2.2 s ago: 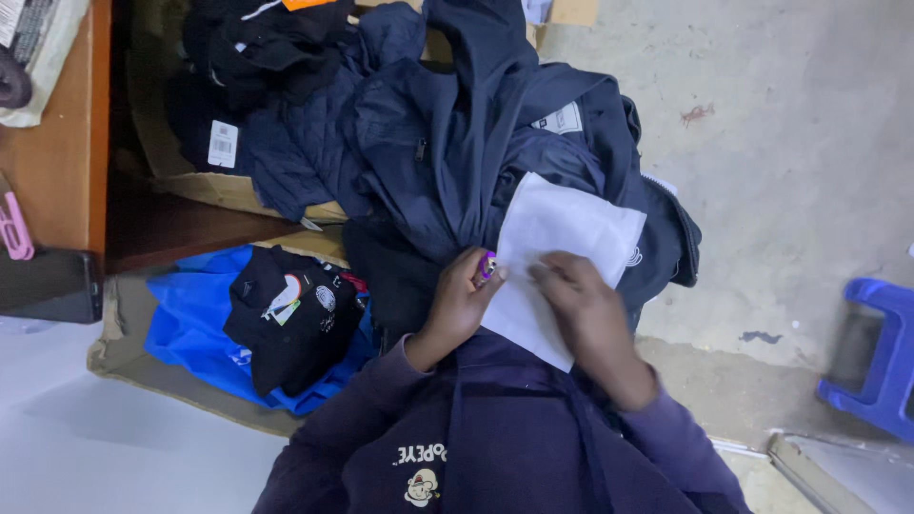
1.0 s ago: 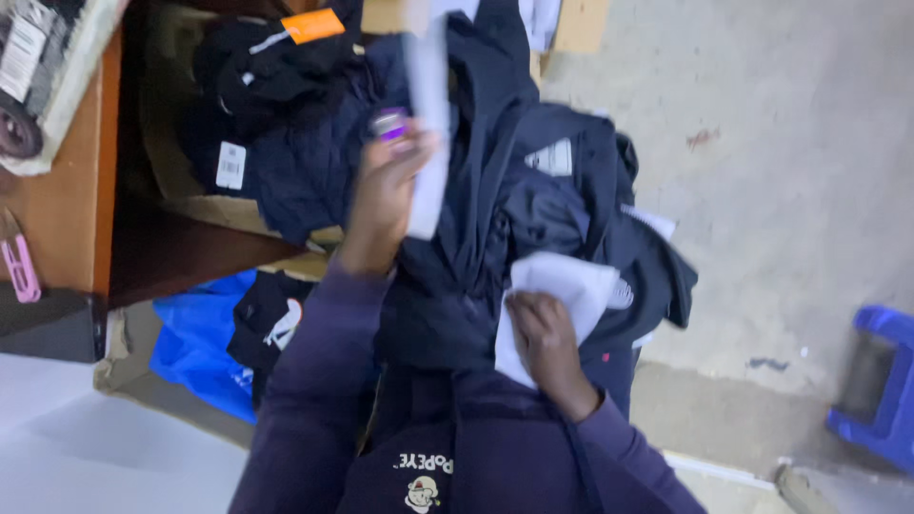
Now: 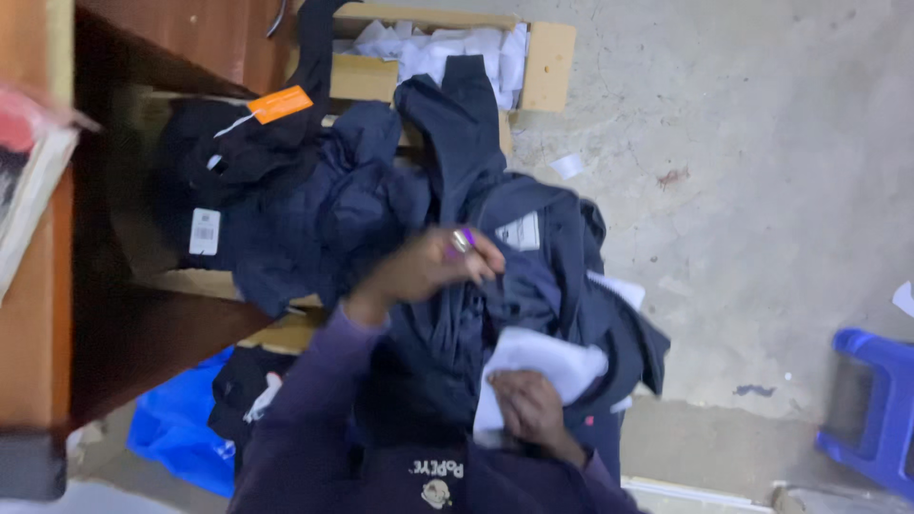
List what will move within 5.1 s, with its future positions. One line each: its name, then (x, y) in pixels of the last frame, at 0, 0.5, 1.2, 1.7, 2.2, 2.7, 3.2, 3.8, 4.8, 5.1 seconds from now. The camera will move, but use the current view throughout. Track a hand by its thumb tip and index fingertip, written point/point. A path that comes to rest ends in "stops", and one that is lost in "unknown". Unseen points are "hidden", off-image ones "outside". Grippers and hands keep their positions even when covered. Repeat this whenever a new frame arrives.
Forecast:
purple lighter: (461, 243) (484, 257) (493, 377) (469, 352) (505, 353) (20, 300) stops
large scissors with black and red handles: outside outside outside outside outside outside outside (485, 387) (509, 354) (517, 349)
navy jacket with white logo: (521, 271) (483, 227) (460, 238) (467, 227) (457, 224) (453, 231) (463, 233) (479, 232) (483, 235) (487, 229)
white embroidery backing sheet: (543, 371) (532, 315) (564, 323) (542, 285) (566, 274) (566, 272) (579, 269) (598, 293) (603, 312) (599, 323)
left hand: (485, 270)/(495, 265) (505, 278)/(494, 276) (537, 401)/(541, 384) (500, 350)/(483, 366) (513, 362)/(501, 339) (58, 287)/(26, 298) (30, 186)/outside (471, 433)/(461, 413) (475, 404)/(476, 366) (481, 404)/(478, 387)
right hand: (497, 407)/(492, 397) (546, 369)/(585, 355) (590, 292)/(608, 296) (594, 303)/(652, 309) (527, 327)/(541, 331) (521, 336)/(534, 345) (547, 339)/(543, 323) (574, 338)/(562, 356) (560, 353)/(551, 343) (547, 363)/(542, 345)

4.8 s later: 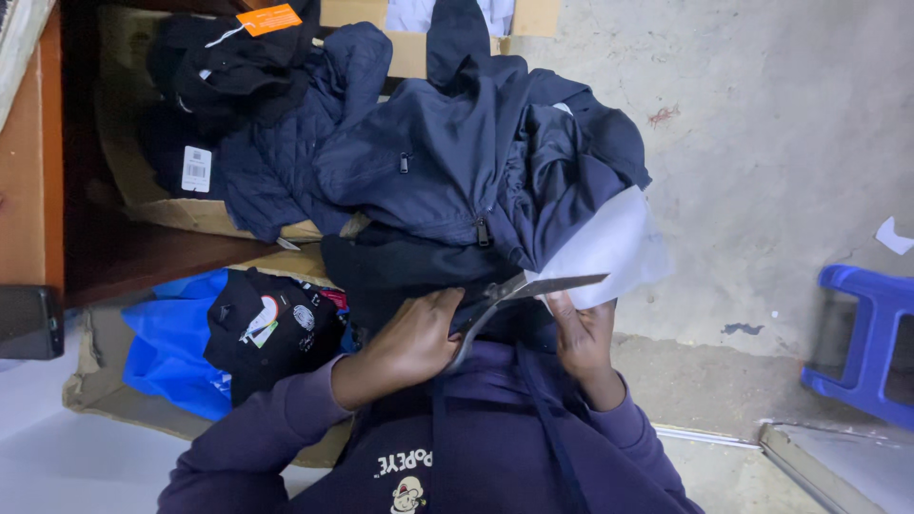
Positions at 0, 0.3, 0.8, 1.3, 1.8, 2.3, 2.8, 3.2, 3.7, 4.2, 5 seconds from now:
large scissors with black and red handles: (500, 296) (508, 291) (513, 292) (472, 284) (450, 319) (400, 315) (411, 310) (411, 306) (401, 240) (406, 223) (391, 203)
navy jacket with white logo: (478, 164) (483, 160) (486, 161) (507, 164) (495, 164) (473, 172) (474, 169) (472, 164) (489, 161) (494, 156) (477, 165)
white embroidery backing sheet: (603, 254) (597, 267) (577, 284) (573, 275) (581, 275) (506, 259) (494, 274) (489, 279) (476, 249) (471, 240) (439, 223)
left hand: (462, 344)/(465, 307) (468, 344)/(466, 328) (483, 338)/(475, 330) (418, 310)/(423, 287) (402, 359)/(413, 322) (366, 371)/(363, 337) (377, 359)/(372, 342) (371, 354)/(359, 339) (445, 300)/(445, 285) (460, 273)/(450, 263) (419, 265)/(404, 251)
right hand: (554, 295)/(545, 285) (539, 306)/(535, 287) (526, 307)/(524, 307) (652, 254)/(582, 234) (573, 263)/(573, 275) (484, 300)/(489, 279) (467, 319)/(472, 301) (496, 295)/(502, 277) (490, 311)/(481, 303) (485, 320)/(478, 304) (461, 273)/(456, 268)

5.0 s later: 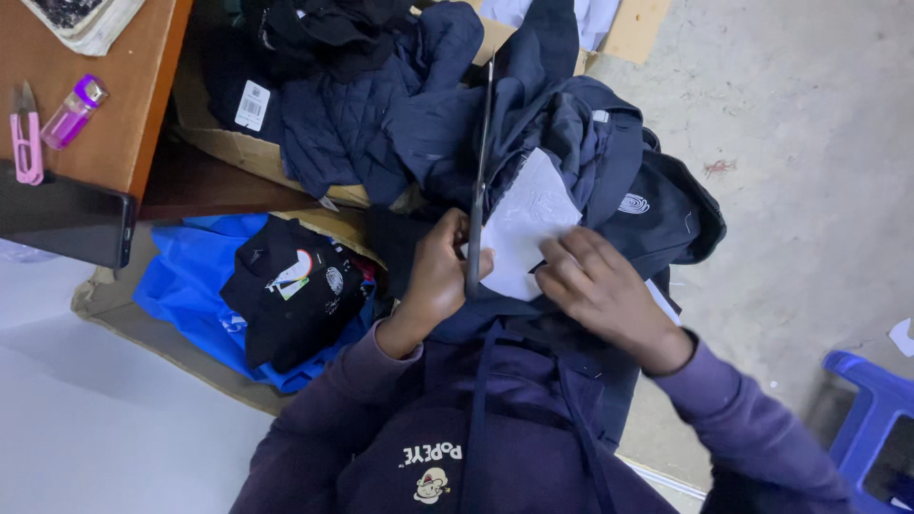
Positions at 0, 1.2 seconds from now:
large scissors with black and red handles: (480, 193) (500, 218)
white embroidery backing sheet: (528, 226) (559, 211)
left hand: (492, 260)/(479, 243) (522, 279)/(513, 265)
right hand: (545, 281)/(542, 274) (553, 228)/(552, 224)

